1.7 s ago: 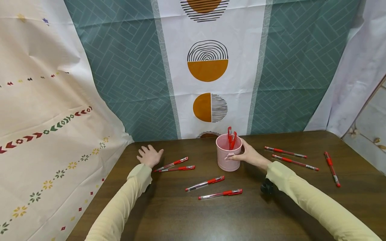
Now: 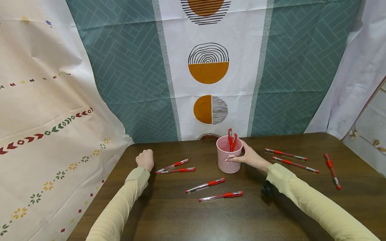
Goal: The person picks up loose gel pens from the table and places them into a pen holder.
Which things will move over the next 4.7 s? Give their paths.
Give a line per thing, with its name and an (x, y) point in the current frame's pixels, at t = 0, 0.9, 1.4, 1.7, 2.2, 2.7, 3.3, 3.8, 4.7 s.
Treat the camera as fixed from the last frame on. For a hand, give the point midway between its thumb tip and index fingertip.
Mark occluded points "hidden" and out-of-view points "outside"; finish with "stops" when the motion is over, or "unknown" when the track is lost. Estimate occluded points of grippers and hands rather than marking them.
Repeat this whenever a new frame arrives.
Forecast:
red gel pen: hidden hidden hidden hidden (181, 135) (186, 132) (192, 130) (197, 124) (207, 120)
left hand: (147, 157) (152, 150) (160, 146) (166, 142) (179, 136) (185, 132) (192, 129) (199, 123) (207, 117)

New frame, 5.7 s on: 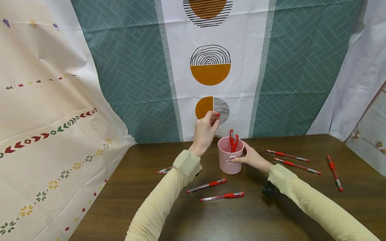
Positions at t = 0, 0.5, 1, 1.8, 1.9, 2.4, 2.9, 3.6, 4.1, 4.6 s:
red gel pen: (217, 119) (218, 119) (217, 117) (221, 130) (221, 131) (224, 135) (224, 138) (227, 139) stops
left hand: (218, 117) (219, 115) (219, 112) (220, 115) (220, 115) (223, 119) (223, 125) (225, 128) (226, 131) (226, 133)

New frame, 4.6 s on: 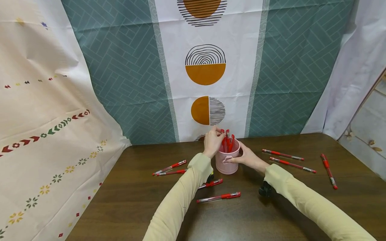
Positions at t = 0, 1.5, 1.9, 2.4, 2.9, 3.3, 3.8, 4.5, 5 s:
red gel pen: (169, 167) (169, 167) (169, 167) (169, 167) (169, 167) (169, 167) (169, 167) (169, 167) (182, 163)
left hand: (222, 133) (210, 127) (203, 130) (197, 134) (193, 143) (191, 150) (185, 155) (181, 160) (181, 161)

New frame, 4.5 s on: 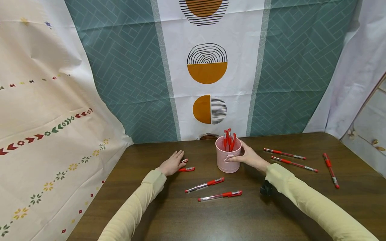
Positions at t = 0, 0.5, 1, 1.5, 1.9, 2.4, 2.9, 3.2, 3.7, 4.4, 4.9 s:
red gel pen: (184, 161) (184, 161) (182, 159) (180, 156) (170, 159) (178, 149) (180, 143) (182, 140) (186, 136) (194, 130) (199, 124)
left hand: (182, 159) (183, 160) (180, 161) (178, 157) (177, 155) (179, 149) (181, 144) (183, 141) (187, 136) (196, 130) (201, 122)

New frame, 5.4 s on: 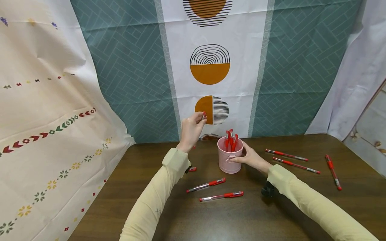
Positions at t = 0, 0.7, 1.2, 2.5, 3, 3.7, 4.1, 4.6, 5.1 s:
red gel pen: (202, 122) (207, 123) (211, 121) (222, 130) (222, 133) (223, 136) (224, 138) stops
left hand: (205, 116) (208, 108) (211, 106) (221, 117) (221, 120) (222, 125) (223, 128) (224, 131) (225, 134)

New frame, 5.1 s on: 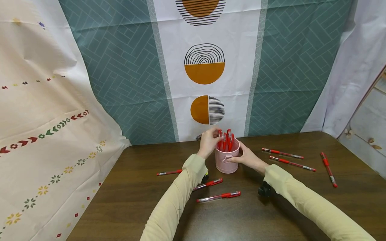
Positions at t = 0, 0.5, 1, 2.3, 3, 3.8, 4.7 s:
left hand: (221, 134) (221, 133) (214, 128) (199, 152) (191, 162) (189, 168) (187, 169)

